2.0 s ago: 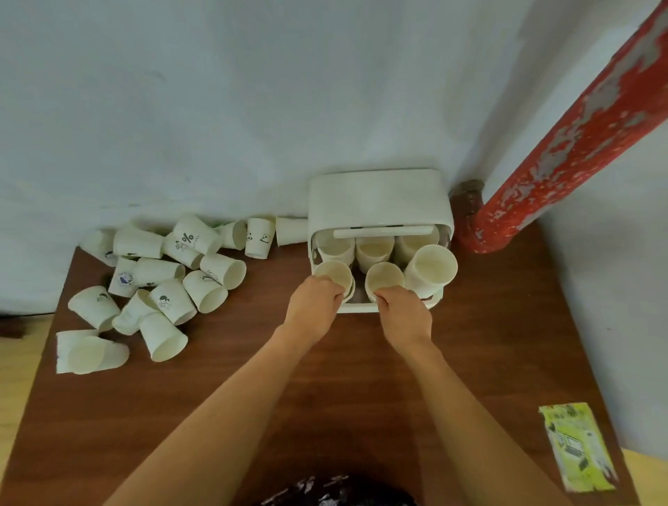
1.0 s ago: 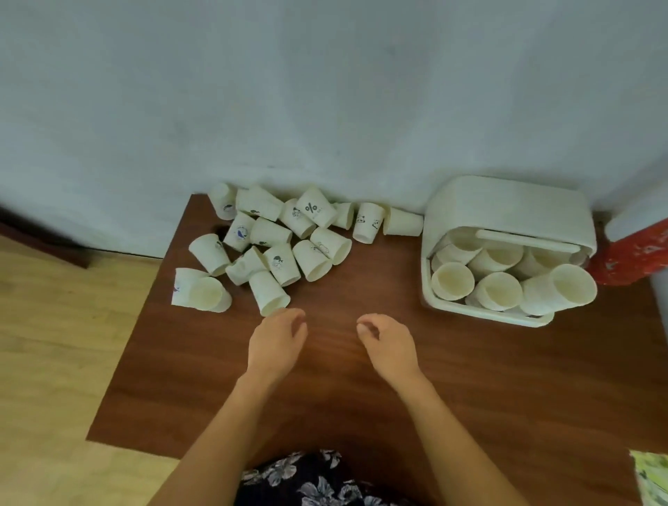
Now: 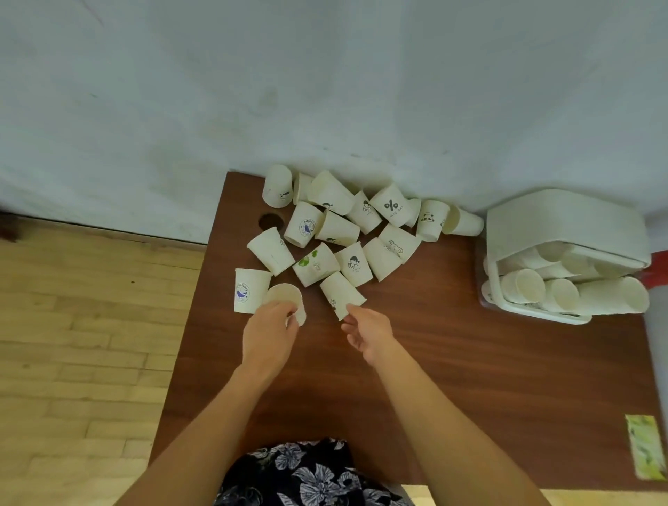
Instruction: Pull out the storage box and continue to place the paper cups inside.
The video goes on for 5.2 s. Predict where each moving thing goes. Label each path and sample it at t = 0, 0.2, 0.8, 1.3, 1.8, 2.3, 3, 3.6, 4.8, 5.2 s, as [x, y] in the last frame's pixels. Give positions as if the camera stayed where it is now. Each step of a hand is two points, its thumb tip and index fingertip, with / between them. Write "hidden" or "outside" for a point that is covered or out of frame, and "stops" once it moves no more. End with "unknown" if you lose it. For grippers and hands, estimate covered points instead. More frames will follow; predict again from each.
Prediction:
white paper cup: [286, 303] [298, 306] [388, 301] [528, 292] [550, 282] [531, 285] [529, 284] [529, 284] hidden hidden
white paper cup with small print: [342, 294] [344, 298] [448, 307] [591, 308] [566, 292] [569, 294] [566, 294] [566, 294] hidden hidden
paper cup with black logo: [355, 264] [355, 264] [355, 264] [355, 264] [355, 264] [355, 264] [355, 264] [365, 265] [551, 279] [526, 283]
paper cup with line drawing: [399, 243] [399, 243] [399, 243] [399, 243] [399, 243] [399, 243] [399, 243] [411, 245] [586, 296] [566, 293]
left hand: [292, 315]/[295, 303] [298, 314]/[301, 303] [394, 306]/[395, 292] [551, 308]/[547, 300] [573, 295]/[566, 294] [550, 299]/[546, 292] [386, 265]/[376, 248] [373, 264]/[370, 252] [578, 294]/[568, 299] [552, 297]/[543, 304]
right hand: [346, 309]/[347, 312] [350, 310]/[353, 309] [461, 329]/[460, 314] [608, 327]/[601, 314] [582, 305]/[567, 304] [579, 306]/[569, 297] [441, 271]/[435, 267] [426, 251]/[424, 250] [595, 311]/[579, 302] [571, 308]/[560, 311]

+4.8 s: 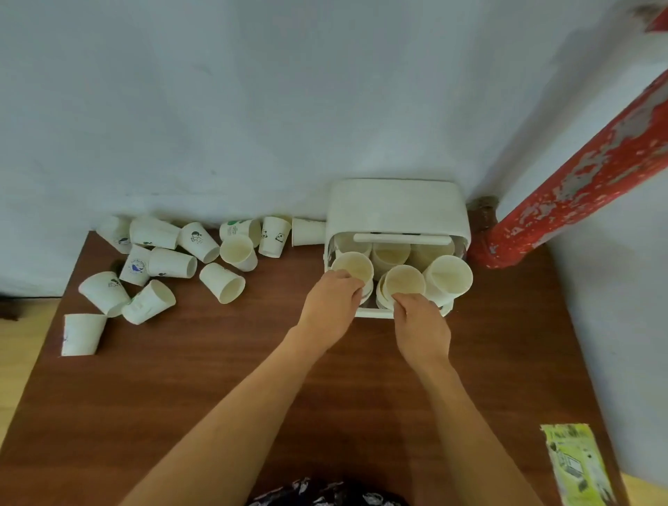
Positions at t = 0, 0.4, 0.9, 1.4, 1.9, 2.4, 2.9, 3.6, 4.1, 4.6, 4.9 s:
paper cup with green leaf print: [148, 302] [148, 302] [148, 302] [152, 297] [165, 301] [220, 292] [336, 260] [353, 282] [357, 286] stops
paper cup with percent sign: [238, 252] [238, 252] [238, 252] [238, 252] [238, 265] [297, 283] [403, 273] [396, 286] stops
paper cup with blue logo: [222, 283] [222, 283] [222, 283] [222, 283] [222, 283] [222, 283] [222, 283] [222, 283] [222, 283] [232, 275] [238, 291]
paper cup with black logo: [308, 232] [308, 232] [308, 232] [308, 232] [308, 232] [308, 232] [308, 232] [308, 232] [308, 232] [308, 231] [292, 255]
left hand: [357, 285]/[359, 292] [361, 292]/[359, 302] [255, 291]/[258, 283] [159, 306]/[154, 283] [160, 307]/[160, 303] [213, 301]/[217, 296] [336, 275]/[339, 267] [357, 290]/[361, 293] [236, 278]/[236, 266] [226, 284]/[224, 262] [220, 272]/[226, 267]
right hand: [401, 301]/[395, 293] [397, 301]/[391, 306] [316, 290]/[307, 285] [236, 270]/[231, 255] [236, 278]/[235, 273] [297, 294]/[295, 289] [404, 290]/[399, 276] [394, 297]/[388, 295] [304, 264]/[297, 260] [293, 246]/[291, 219] [279, 259]/[289, 243]

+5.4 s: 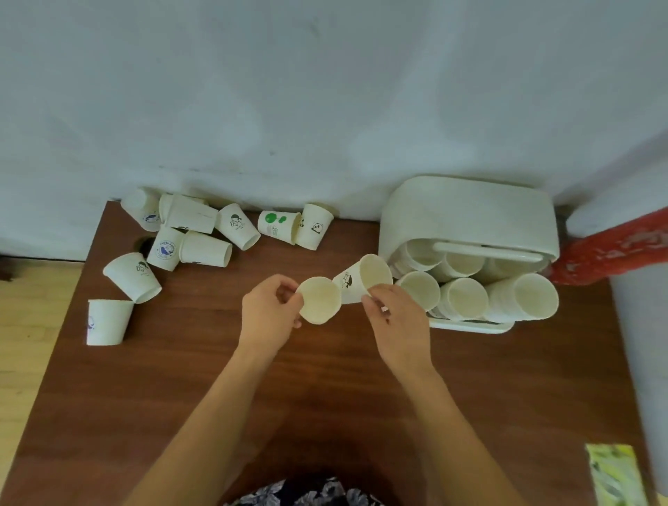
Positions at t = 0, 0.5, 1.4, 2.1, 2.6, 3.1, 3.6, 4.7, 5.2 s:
paper cup with blue logo: [318, 299] [425, 285] [420, 290] [421, 293] [421, 293] [421, 293] [421, 293] [421, 293] hidden
paper cup with black logo: [362, 279] [497, 292] [470, 299] [464, 301] [464, 301] [464, 301] [464, 301] [464, 301] hidden
paper cup with blue logo: [109, 321] [109, 321] [109, 321] [109, 321] [109, 321] [120, 316] [129, 313] [420, 286] [425, 293]
paper cup with dark print: [206, 249] [206, 249] [206, 249] [206, 249] [206, 249] [197, 251] [214, 290] [499, 296] [467, 299]
left hand: [297, 292]/[299, 287] [411, 287]/[411, 282] [407, 286]/[410, 279] [333, 299]/[328, 286] [128, 313]/[122, 296] [114, 318]/[105, 298] [111, 321]/[114, 322] [431, 314]/[431, 310] [431, 307]/[432, 325]
right hand: [367, 296]/[365, 292] [502, 320]/[495, 305] [481, 313]/[473, 301] [399, 308]/[392, 301] [230, 306]/[225, 297] [190, 263]/[185, 232] [198, 296]/[212, 288] [503, 323]/[490, 309] [473, 319]/[458, 317]

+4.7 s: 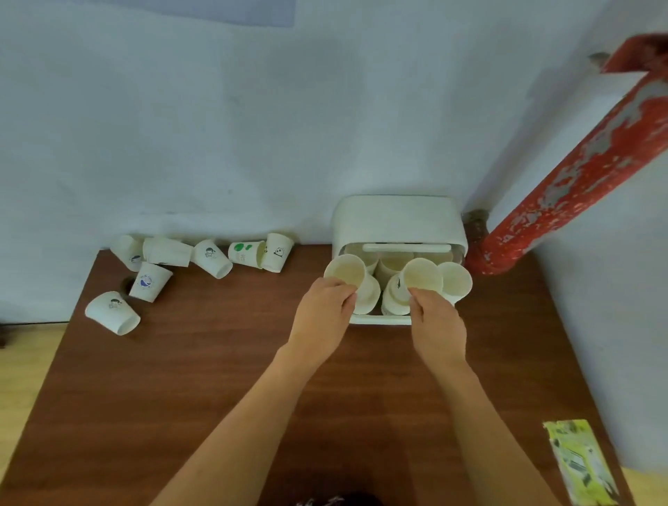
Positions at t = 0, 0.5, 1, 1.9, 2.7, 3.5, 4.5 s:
paper cup with blue logo: [348, 275] [363, 288] stops
paper cup with dark print: [416, 280] [404, 291] stops
paper cup with black logo: [113, 312] [113, 312] [113, 312] [85, 339] [112, 333] [115, 324] [345, 275]
paper cup with blue logo: [150, 282] [150, 282] [150, 282] [150, 282] [145, 278] [151, 303] [413, 283]
left hand: [352, 292]/[355, 292] [367, 297]/[366, 310] [342, 295]/[344, 288] [72, 341]/[59, 324] [90, 328]/[80, 307] [90, 325]/[98, 311] [347, 292]/[351, 295]
right hand: [416, 297]/[410, 290] [407, 306]/[397, 307] [383, 303]/[378, 292] [134, 328]/[137, 319] [125, 285]/[147, 264] [145, 310]/[158, 304] [417, 301]/[411, 291]

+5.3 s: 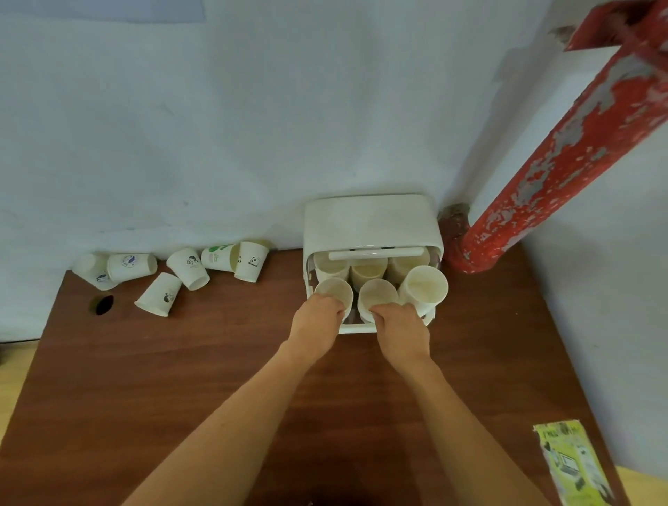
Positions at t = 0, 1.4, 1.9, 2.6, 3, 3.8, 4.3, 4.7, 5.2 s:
paper cup with dark mark: [159, 294] [171, 312] [202, 299] [334, 282] [335, 297] stops
paper cup with panda print: [250, 261] [246, 273] [251, 290] [387, 290] [378, 296] stops
paper cup with blue logo: [94, 270] [94, 270] [94, 270] [94, 270] [94, 270] [94, 270] [94, 270] [102, 265] [110, 285]
paper cup with green circles: [220, 257] [220, 257] [220, 257] [220, 257] [220, 257] [220, 257] [220, 257] [221, 255] [175, 262]
left hand: [337, 310]/[336, 324] [142, 299]/[143, 294] [188, 305]/[188, 289] [337, 299]/[341, 297] [338, 307]/[342, 315] [212, 305]/[216, 298] [98, 284]/[93, 271] [100, 270]/[87, 250] [96, 278]/[81, 279]
right hand: [381, 313]/[372, 310] [237, 272]/[248, 261] [253, 294]/[255, 291] [388, 306]/[384, 298] [377, 309]/[373, 317] [262, 300]/[261, 291] [207, 273]/[216, 263] [215, 260]/[228, 251] [174, 270]/[172, 262]

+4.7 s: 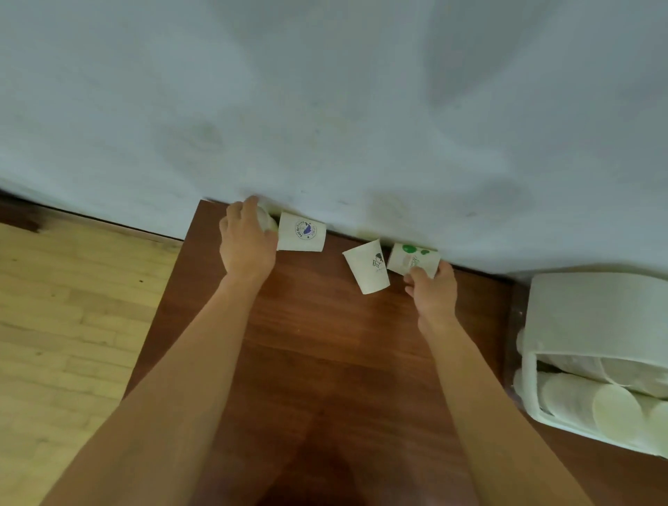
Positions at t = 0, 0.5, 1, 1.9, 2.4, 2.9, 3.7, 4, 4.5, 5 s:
paper cup with blue logo: [262, 220] [321, 291] [506, 464] [640, 419] [603, 407] stops
paper cup with green circles: [413, 261] [412, 287] [550, 385] outside [667, 434] [662, 433] stops
paper cup with blue logo: [302, 232] [302, 232] [302, 232] [302, 232] [302, 232] [302, 232] [285, 239] [299, 268] [471, 379] outside
paper cup with black logo: [366, 266] [366, 266] [366, 266] [366, 266] [366, 266] [366, 266] [366, 264] [381, 301] [527, 392] outside
left hand: [267, 233]/[254, 198] [326, 290]/[294, 277] [551, 501]/[537, 438] outside/[659, 462] [644, 448]/[630, 447] [436, 368]/[433, 347] [282, 248]/[275, 251] [298, 277]/[296, 275] [483, 402]/[479, 377] outside
right hand: [415, 271]/[425, 260] [421, 307]/[420, 293] [576, 429]/[561, 406] outside outside/[652, 444] [530, 393]/[516, 368] [364, 276]/[366, 245] [378, 301]/[382, 295] [559, 432]/[548, 414] outside

